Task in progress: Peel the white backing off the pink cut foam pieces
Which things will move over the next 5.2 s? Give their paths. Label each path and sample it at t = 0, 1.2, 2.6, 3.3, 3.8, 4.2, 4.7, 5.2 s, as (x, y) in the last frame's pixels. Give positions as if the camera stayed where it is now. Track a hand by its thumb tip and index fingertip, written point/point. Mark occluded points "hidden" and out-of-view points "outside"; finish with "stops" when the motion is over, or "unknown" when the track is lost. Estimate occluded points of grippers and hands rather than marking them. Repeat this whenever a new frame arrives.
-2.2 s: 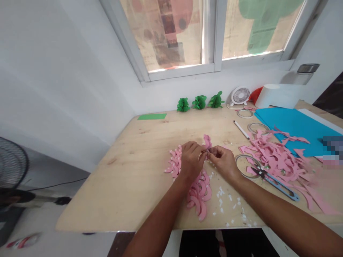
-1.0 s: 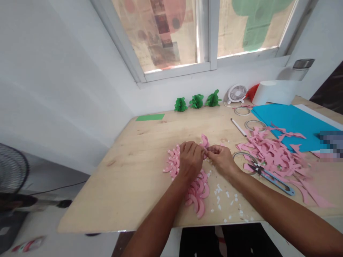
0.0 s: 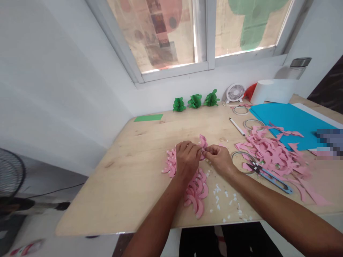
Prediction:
left hand: (200, 150)/(202, 150) (196, 149)/(197, 151) (200, 151)/(200, 147) (201, 152)/(202, 146) (197, 148)/(194, 150) (199, 150)/(201, 150) stops
right hand: (201, 153)/(204, 154) (202, 152)/(205, 153) (206, 146)/(207, 145) (204, 149)/(210, 153) (204, 148)/(209, 152) (205, 148)/(209, 151) (203, 150)/(207, 155) (203, 151)/(208, 155)

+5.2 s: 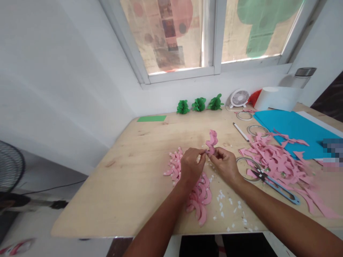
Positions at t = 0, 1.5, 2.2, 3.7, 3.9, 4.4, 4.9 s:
pink wavy foam piece: (212, 142) (214, 141) (213, 142) (204, 149) (203, 149) (192, 144) (191, 143)
left hand: (204, 155)/(207, 153) (204, 155)/(205, 157) (198, 152)/(200, 155) (198, 148)/(202, 153) (200, 151)/(202, 153) (191, 145)/(191, 146) (190, 145)/(189, 145)
right hand: (209, 155)/(213, 160) (211, 152)/(217, 158) (210, 153)/(216, 159) (203, 162)/(210, 164) (203, 163)/(210, 165) (204, 161)/(202, 160) (206, 176)/(202, 175)

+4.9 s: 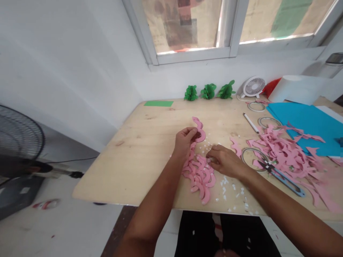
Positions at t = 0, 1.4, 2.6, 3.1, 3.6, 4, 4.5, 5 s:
pink wavy foam piece: (199, 129) (204, 136) (211, 141) (212, 143) (212, 143) (208, 141) (213, 143) (216, 145)
pink wavy foam piece: hidden (220, 147) (220, 139) (221, 139) (222, 140) (226, 137) (222, 139) (219, 138)
left hand: (198, 131)/(197, 131) (204, 135)/(203, 138) (210, 141)/(209, 141) (211, 143)/(210, 144) (211, 142)/(210, 144) (207, 140)/(205, 142) (212, 141)/(211, 143) (215, 143)/(215, 145)
right hand: (211, 162)/(208, 161) (224, 137)/(223, 133) (223, 140)/(225, 146) (224, 138)/(224, 141) (224, 135)/(224, 139) (228, 132)/(228, 137) (223, 135)/(224, 141) (220, 139)/(221, 144)

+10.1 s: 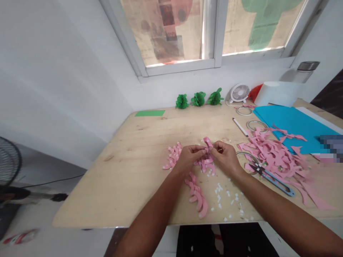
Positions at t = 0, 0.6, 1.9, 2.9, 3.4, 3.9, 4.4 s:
right hand: (210, 149)/(213, 154) (211, 148)/(214, 154) (210, 147)/(213, 154) (210, 147)/(212, 154) (209, 148)/(211, 153) (210, 148)/(209, 152) (211, 150)/(208, 147)

